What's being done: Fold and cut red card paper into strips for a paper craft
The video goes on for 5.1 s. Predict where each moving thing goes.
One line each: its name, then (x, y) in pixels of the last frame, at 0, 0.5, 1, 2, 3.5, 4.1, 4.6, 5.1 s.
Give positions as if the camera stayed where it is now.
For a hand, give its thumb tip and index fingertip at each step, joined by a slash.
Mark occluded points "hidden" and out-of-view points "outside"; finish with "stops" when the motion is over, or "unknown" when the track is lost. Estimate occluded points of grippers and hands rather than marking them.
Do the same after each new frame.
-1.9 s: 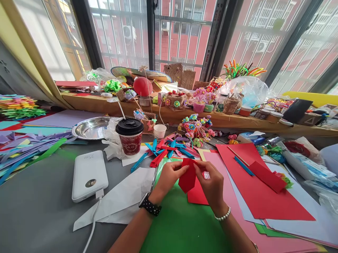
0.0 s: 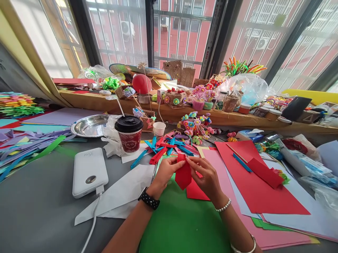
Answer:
small folded red paper piece: (183, 172) (186, 176) (187, 177) (187, 181) (191, 169) (188, 156) (183, 153) (184, 154)
left hand: (187, 162)/(188, 158) (190, 167)/(192, 166) (192, 168)/(192, 172) (192, 169)/(192, 173) (185, 168)/(187, 169) (185, 161)/(184, 150) (186, 159)/(186, 159) (186, 159)/(182, 156)
right hand: (193, 167)/(186, 158) (194, 162)/(190, 166) (194, 162)/(192, 169) (191, 163)/(196, 174) (192, 168)/(188, 171) (196, 161)/(196, 165) (190, 164)/(190, 171) (195, 166)/(188, 162)

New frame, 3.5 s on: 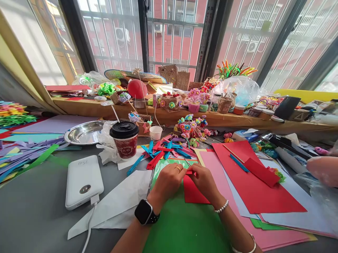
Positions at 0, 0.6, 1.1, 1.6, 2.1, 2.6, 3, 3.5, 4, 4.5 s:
small folded red paper piece: (189, 173) (185, 160) (180, 157) (181, 158) (184, 157) (185, 158) (186, 158) (182, 159) (180, 161) (180, 162)
left hand: (183, 171)/(185, 173) (182, 165)/(181, 153) (182, 163)/(184, 163) (183, 163)/(179, 160) (182, 164)/(175, 156) (184, 165)/(177, 156) (187, 169)/(178, 157) (189, 172)/(180, 159) (190, 173)/(182, 162) (188, 173)/(182, 163)
right hand: (190, 171)/(186, 174) (193, 164)/(194, 169) (188, 168)/(187, 175) (192, 169)/(185, 166) (190, 172)/(185, 169) (188, 168)/(187, 169) (189, 166)/(187, 169) (188, 167)/(187, 165) (187, 168)/(186, 173) (187, 167)/(187, 174)

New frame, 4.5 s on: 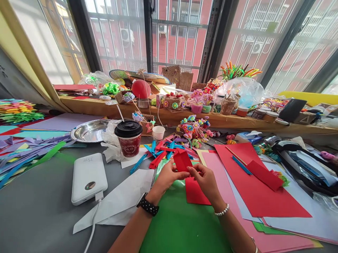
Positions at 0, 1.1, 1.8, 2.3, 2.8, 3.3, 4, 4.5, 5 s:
small folded red paper piece: (183, 162) (182, 164) (182, 166) (179, 161) (184, 167) (185, 168) (186, 168) (186, 171) (188, 172)
left hand: (190, 173)/(185, 163) (189, 170)/(183, 160) (190, 172)/(187, 165) (188, 167)/(186, 163) (179, 163)/(177, 162) (182, 166)/(181, 162) (182, 165)/(183, 161) (184, 166)/(183, 165) (186, 168)/(185, 165)
right hand: (189, 167)/(189, 174) (190, 168)/(192, 176) (192, 166)/(196, 179) (189, 167)/(190, 176) (196, 167)/(196, 173) (196, 167)/(192, 162) (198, 166)/(192, 165) (196, 168)/(191, 166) (194, 166)/(190, 170)

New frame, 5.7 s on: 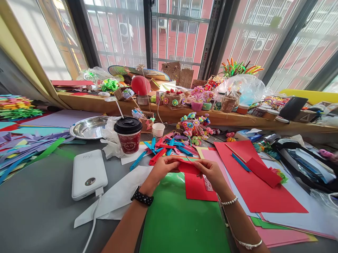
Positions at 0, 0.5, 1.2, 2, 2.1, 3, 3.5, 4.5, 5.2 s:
small folded red paper piece: (187, 167) (186, 168) (185, 168) (185, 172) (185, 172) (186, 173) (186, 175) (186, 170) (185, 172)
left hand: (183, 163)/(183, 160) (184, 162)/(184, 162) (183, 162)/(182, 163) (185, 167)/(184, 168) (185, 167)/(184, 168) (187, 167)/(186, 169) (185, 168)/(183, 171) (182, 163)/(180, 165) (184, 168)/(183, 170)
right hand: (195, 163)/(191, 164) (193, 164)/(190, 166) (193, 163)/(190, 167) (192, 164)/(190, 172) (193, 163)/(192, 173) (189, 166)/(189, 170) (189, 166)/(189, 173) (194, 162)/(192, 169) (192, 163)/(191, 170)

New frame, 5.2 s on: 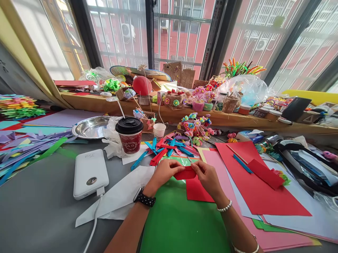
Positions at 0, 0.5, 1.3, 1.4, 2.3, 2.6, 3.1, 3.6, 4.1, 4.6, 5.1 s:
small folded red paper piece: (185, 173) (187, 177) (183, 160) (183, 159) (183, 164) (184, 164) (185, 164) (185, 167) (186, 166) (185, 168) (186, 171)
left hand: (184, 168)/(183, 171) (188, 172)/(187, 176) (188, 167)/(188, 166) (189, 168)/(188, 166) (181, 162)/(179, 159) (183, 162)/(182, 160) (183, 162)/(184, 158) (182, 164)/(184, 162) (183, 164)/(182, 161) (186, 166)/(184, 163) (187, 168)/(187, 167)
right hand: (193, 163)/(192, 171) (194, 163)/(193, 167) (191, 165)/(190, 172) (190, 165)/(190, 172) (193, 169)/(194, 170) (194, 166)/(193, 163) (196, 165)/(191, 160) (197, 165)/(191, 163) (194, 165)/(188, 162) (191, 164)/(188, 168) (190, 166)/(187, 169)

